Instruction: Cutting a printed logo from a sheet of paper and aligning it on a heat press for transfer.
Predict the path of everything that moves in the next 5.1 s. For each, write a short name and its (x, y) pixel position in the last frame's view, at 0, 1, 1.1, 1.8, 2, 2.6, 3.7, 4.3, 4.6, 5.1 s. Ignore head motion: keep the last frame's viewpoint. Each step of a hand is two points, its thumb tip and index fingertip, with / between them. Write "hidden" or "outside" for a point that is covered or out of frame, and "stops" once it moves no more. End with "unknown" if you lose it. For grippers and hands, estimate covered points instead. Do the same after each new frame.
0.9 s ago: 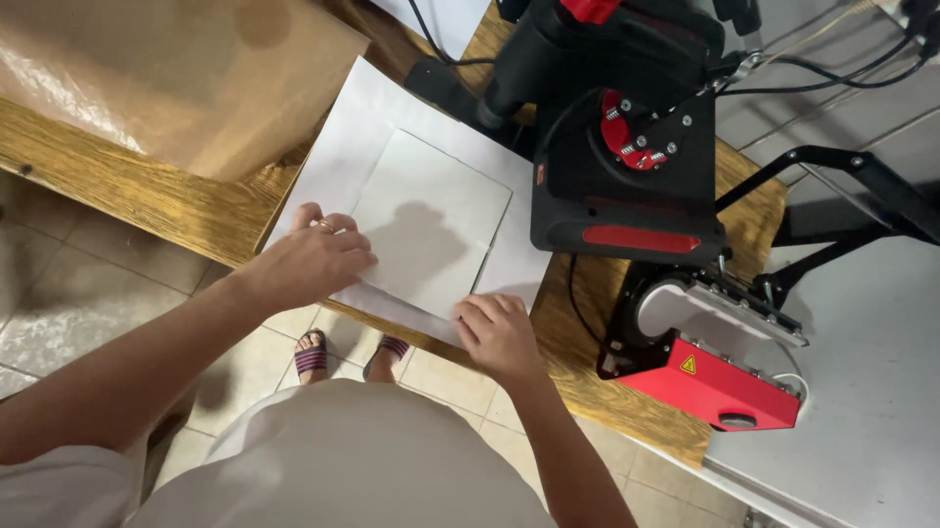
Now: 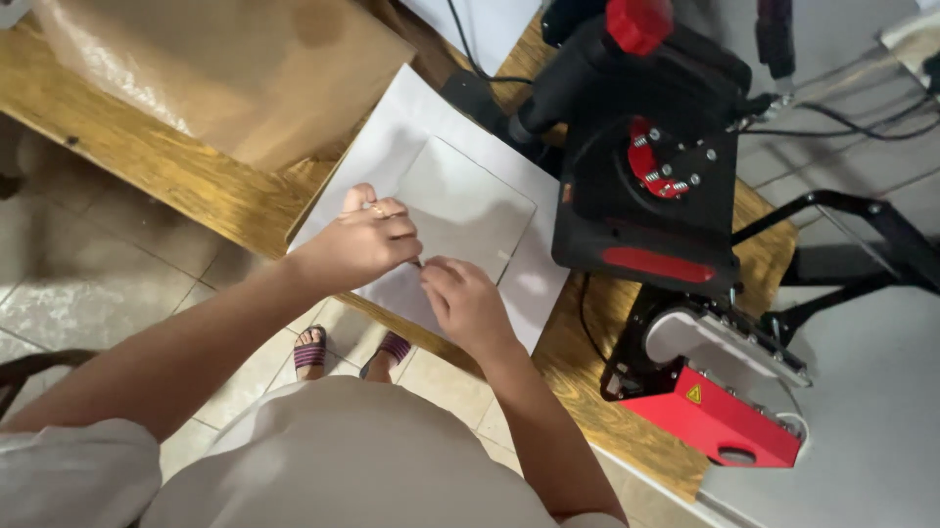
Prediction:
transfer paper with light green print and white back: (463, 217) (466, 209) (465, 207) (468, 211) (469, 211) (466, 218) (442, 207) (444, 190) (443, 192) (450, 208)
dark green logo mouse pad: hidden (450, 283) (447, 282) (439, 239) (438, 231) (437, 251) (416, 258) stops
left hand: (419, 253)/(404, 254) (435, 226)/(436, 229) (435, 226)/(435, 231) (437, 205)/(444, 202) (437, 206)/(444, 203) (429, 206)/(438, 202) (364, 297)/(363, 286) (364, 297)/(363, 284) (429, 304)/(433, 295) (474, 312)/(470, 314)
right hand: (417, 282)/(416, 271) (455, 257)/(452, 249) (454, 256)/(451, 247) (448, 269)/(437, 263) (443, 269)/(434, 259) (450, 269)/(450, 268) (472, 223)/(475, 213) (468, 179)/(463, 157) (469, 188)/(478, 173) (489, 236)/(478, 213)

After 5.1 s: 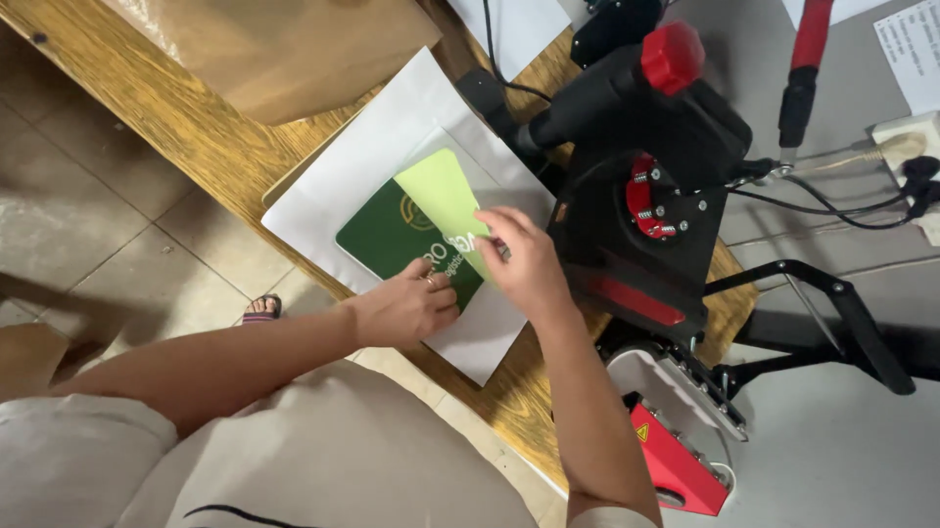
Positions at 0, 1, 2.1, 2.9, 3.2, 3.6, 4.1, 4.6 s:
transfer paper with light green print and white back: (446, 202) (456, 189) (448, 173) (455, 188) (436, 205) (433, 166) (454, 141) (455, 119)
left hand: (448, 314)/(443, 315) (412, 182)/(411, 181) (414, 180)/(413, 177) (417, 214)/(419, 206) (428, 309)/(435, 313) (418, 216)/(412, 157) (413, 159)/(411, 148) (411, 139)/(394, 83)
right hand: (481, 240)/(475, 214) (485, 241)/(497, 244) (488, 217)/(494, 217) (514, 209)/(511, 192) (529, 194)/(520, 191) (520, 150)/(505, 148) (544, 138)/(520, 96) (517, 112)/(521, 107)

